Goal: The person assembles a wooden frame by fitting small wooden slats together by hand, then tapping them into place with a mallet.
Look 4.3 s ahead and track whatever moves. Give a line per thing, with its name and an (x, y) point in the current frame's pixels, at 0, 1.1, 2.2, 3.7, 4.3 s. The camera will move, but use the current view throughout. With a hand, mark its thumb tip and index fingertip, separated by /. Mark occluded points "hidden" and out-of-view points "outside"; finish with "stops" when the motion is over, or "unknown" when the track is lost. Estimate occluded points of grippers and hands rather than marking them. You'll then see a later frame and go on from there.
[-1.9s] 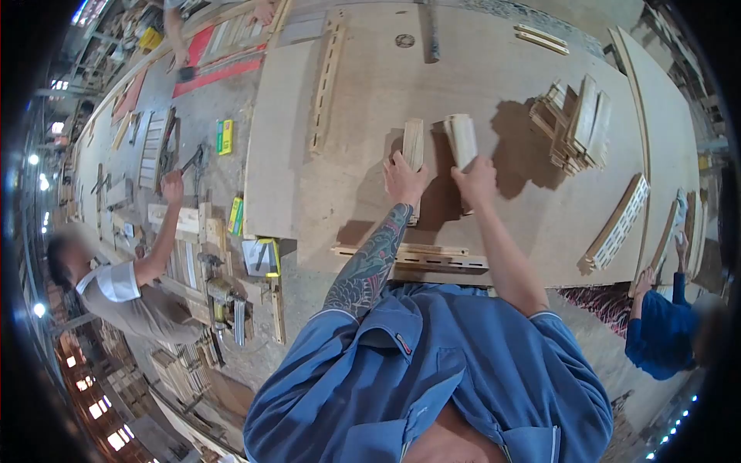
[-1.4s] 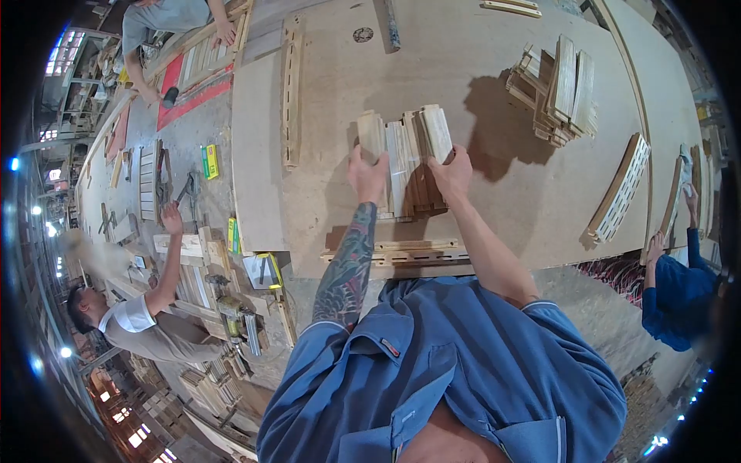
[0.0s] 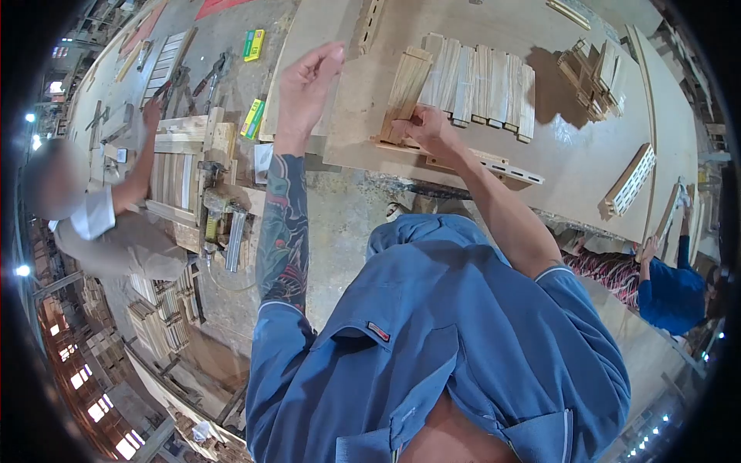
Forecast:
short wooden slat: (527, 102) (545, 86) hidden hidden hidden
short wooden slat: hidden hidden (455, 38) (486, 102) hidden
left hand: (340, 53)/(345, 46) (463, 89)/(442, 81) (475, 93)/(455, 81) (458, 95)/(443, 94) (493, 91)/(470, 90)
right hand: (394, 125)/(396, 120) (526, 119)/(539, 124) (420, 146)/(412, 132) (450, 136)/(450, 127) (441, 161)/(439, 143)

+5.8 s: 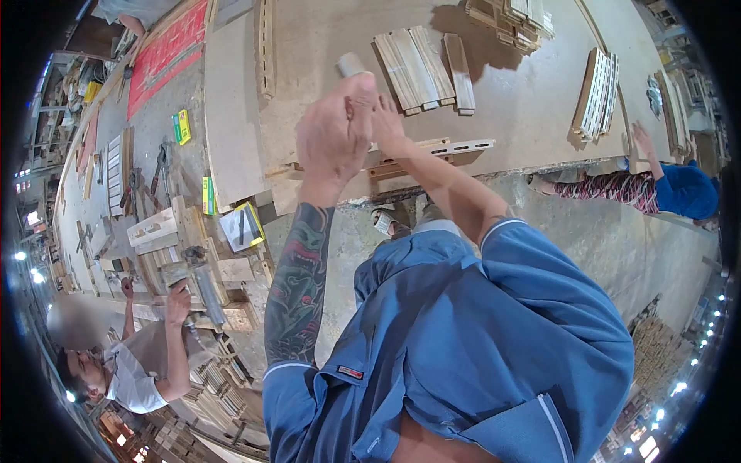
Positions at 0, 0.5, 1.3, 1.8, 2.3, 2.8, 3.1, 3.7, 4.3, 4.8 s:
short wooden slat: (353, 69) (409, 98) hidden hidden hidden hidden hidden hidden hidden hidden
short wooden slat: (460, 73) (460, 73) (468, 64) (476, 74) (439, 115) hidden hidden hidden hidden hidden
short wooden slat: hidden hidden hidden hidden (434, 63) (434, 63) (434, 63) (465, 102) hidden hidden
short wooden slat: hidden hidden hidden hidden hidden hidden hidden (446, 53) (446, 53) (418, 92)
left hand: (381, 82)/(369, 82) (377, 97)/(365, 89) (457, 108)/(434, 98) (417, 79)/(405, 67) (421, 79)/(410, 69) (493, 101)/(463, 84) (493, 95)/(464, 82) (483, 77)/(462, 69) (539, 118)/(505, 94) (540, 100)/(505, 80)
right hand: (366, 117)/(367, 92) (396, 136)/(388, 130) (450, 107)/(460, 88) (452, 115)/(449, 112) (420, 157)/(419, 147) (433, 145)/(419, 120) (379, 129)/(367, 105) (452, 137)/(446, 128) (443, 115)/(437, 97) (426, 108)/(420, 96)

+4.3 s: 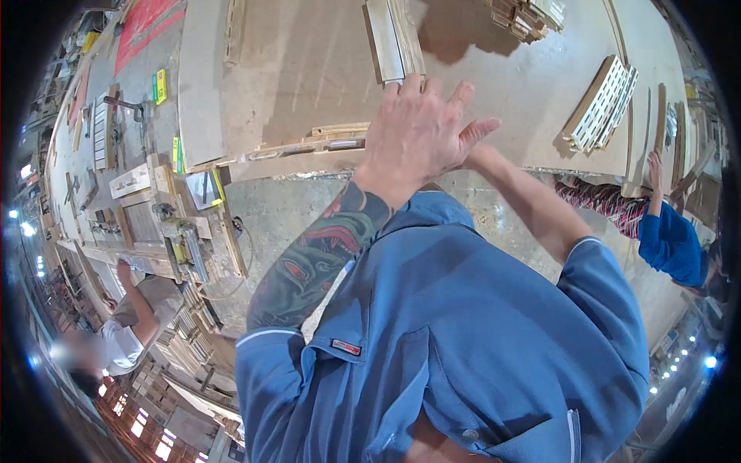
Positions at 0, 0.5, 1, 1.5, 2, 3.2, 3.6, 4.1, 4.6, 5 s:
slotted wooden rail for slat panel: (330, 146) (330, 146) (330, 146) (330, 146) (330, 146) hidden hidden (425, 157) (316, 126) (231, 79)
short wooden slat: (384, 41) (351, 79) (467, 101) hidden hidden hidden hidden hidden hidden hidden
left hand: (490, 126)/(457, 89) (488, 107)/(456, 73) (469, 75)/(447, 53) (529, 125)/(500, 88) (543, 115)/(511, 75) (576, 134)/(539, 103) (557, 141)/(525, 120) (557, 136)/(524, 109) (180, 244)/(205, 204) (281, 166)/(292, 161)
right hand: (399, 98)/(394, 78) (381, 88)/(378, 74) (430, 130)/(426, 115) (442, 111)/(434, 90) (423, 70)/(424, 56) unknown

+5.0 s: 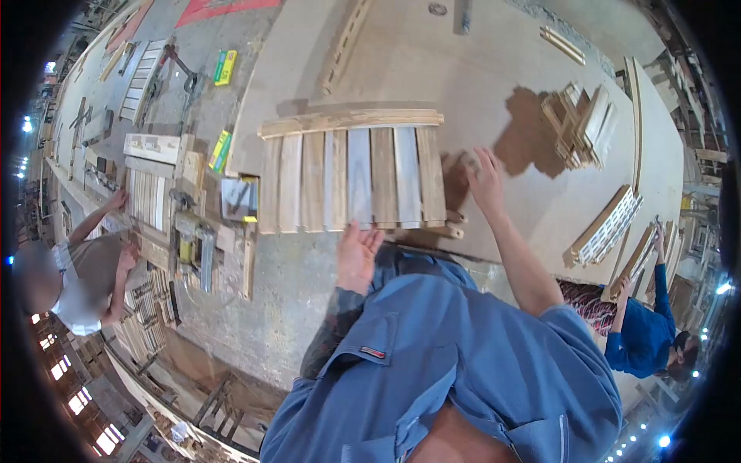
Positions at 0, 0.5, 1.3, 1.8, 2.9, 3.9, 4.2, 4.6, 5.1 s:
slotted wooden rail for slat panel: (351, 120) (311, 14) outside outside outside hidden hidden hidden hidden
slotted wooden rail: (602, 226) (602, 226) (606, 223) (600, 199) (351, 35) stops
slotted wooden rail: hidden hidden (610, 230) (611, 213) (300, 127) (428, 218) stops
bundle of wooden slats: hidden hidden hidden hidden (596, 116) (596, 116) (595, 117) (440, 127) (450, 120)
bundle of wooden slats: hidden hidden hidden hidden (609, 133) (609, 133) (607, 131) (506, 147) (482, 131)
left hand: (352, 220)/(361, 218) (347, 72)/(357, 74) (502, 187)/(498, 184) (589, 234)/(585, 215) (289, 162)/(272, 148) (573, 129)/(556, 122) (583, 131)/(566, 119) (426, 155)/(417, 146) (450, 140)/(425, 118)
right hand: (470, 169)/(477, 148) (475, 200)/(491, 180) (592, 251)/(600, 263) (568, 249)/(573, 250) (468, 214)/(486, 193) (604, 161)/(601, 165) (590, 147)/(587, 150) (503, 177)/(503, 176) (472, 155)/(485, 153)

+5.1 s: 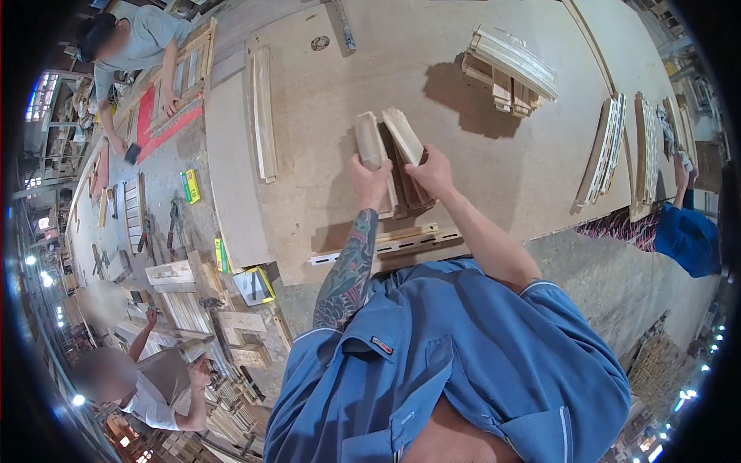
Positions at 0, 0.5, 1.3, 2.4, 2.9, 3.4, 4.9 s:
bundle of wooden slats: (372, 148) (333, 155) hidden hidden hidden hidden hidden
bundle of wooden slats: (405, 141) (452, 130) hidden hidden hidden hidden hidden
short wooden slat: hidden hidden (349, 174) (349, 174) (312, 179) (340, 208) hidden
short wooden slat: hidden hidden (366, 168) (366, 168) (366, 168) hidden (350, 158)
left hand: (384, 164)/(354, 156) (356, 168)/(334, 169) (327, 185)/(316, 179) (301, 257)/(301, 252) (300, 256)/(289, 247) (280, 255)/(279, 231) (330, 254)/(306, 233)
right hand: (410, 167)/(425, 156) (440, 156)/(457, 151) (429, 176)/(438, 157) (323, 270)/(319, 264) (334, 213)/(317, 194) (336, 245)/(336, 235) (355, 192)/(352, 170)

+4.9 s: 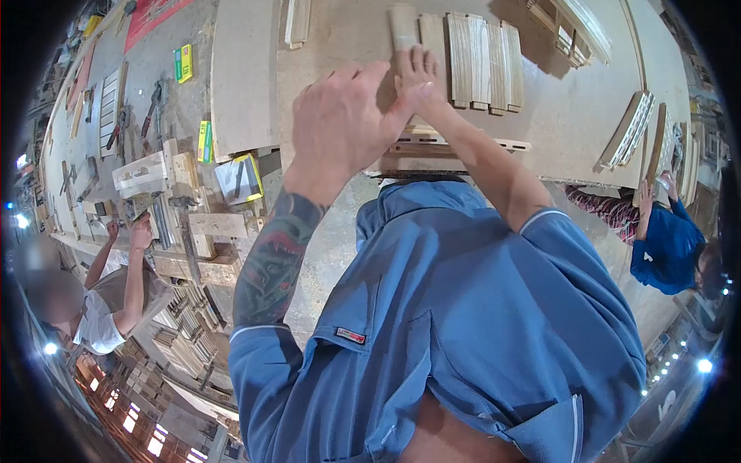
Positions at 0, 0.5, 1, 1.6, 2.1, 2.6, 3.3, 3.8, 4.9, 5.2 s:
short wooden slat: (404, 37) (445, 74) (411, 143) hidden hidden hidden hidden hidden hidden hidden
short wooden slat: (434, 49) (434, 49) (434, 49) (448, 77) (460, 108) hidden hidden hidden hidden hidden
short wooden slat: hidden hidden (464, 70) (464, 70) (464, 70) (464, 70) (485, 80) (431, 131) hidden hidden
short wooden slat: hidden hidden hidden hidden hidden hidden hidden (518, 95) (474, 160) (467, 155)
left hand: (425, 92)/(378, 72) (428, 106)/(393, 93) (426, 103)/(392, 94) (471, 97)/(439, 78) (466, 105)/(437, 90) (518, 109)/(482, 94) (466, 107)/(435, 98) (464, 108)/(435, 97) (456, 82)/(420, 83) (461, 78)/(430, 80)
right hand: (397, 76)/(403, 51) (422, 99)/(422, 93) (405, 152)/(403, 134) (408, 77)/(414, 59) (442, 141)/(443, 127) (452, 135)/(450, 111) (460, 105)/(461, 94) (429, 151)/(432, 133) (433, 155)/(431, 139) (435, 151)/(438, 138)

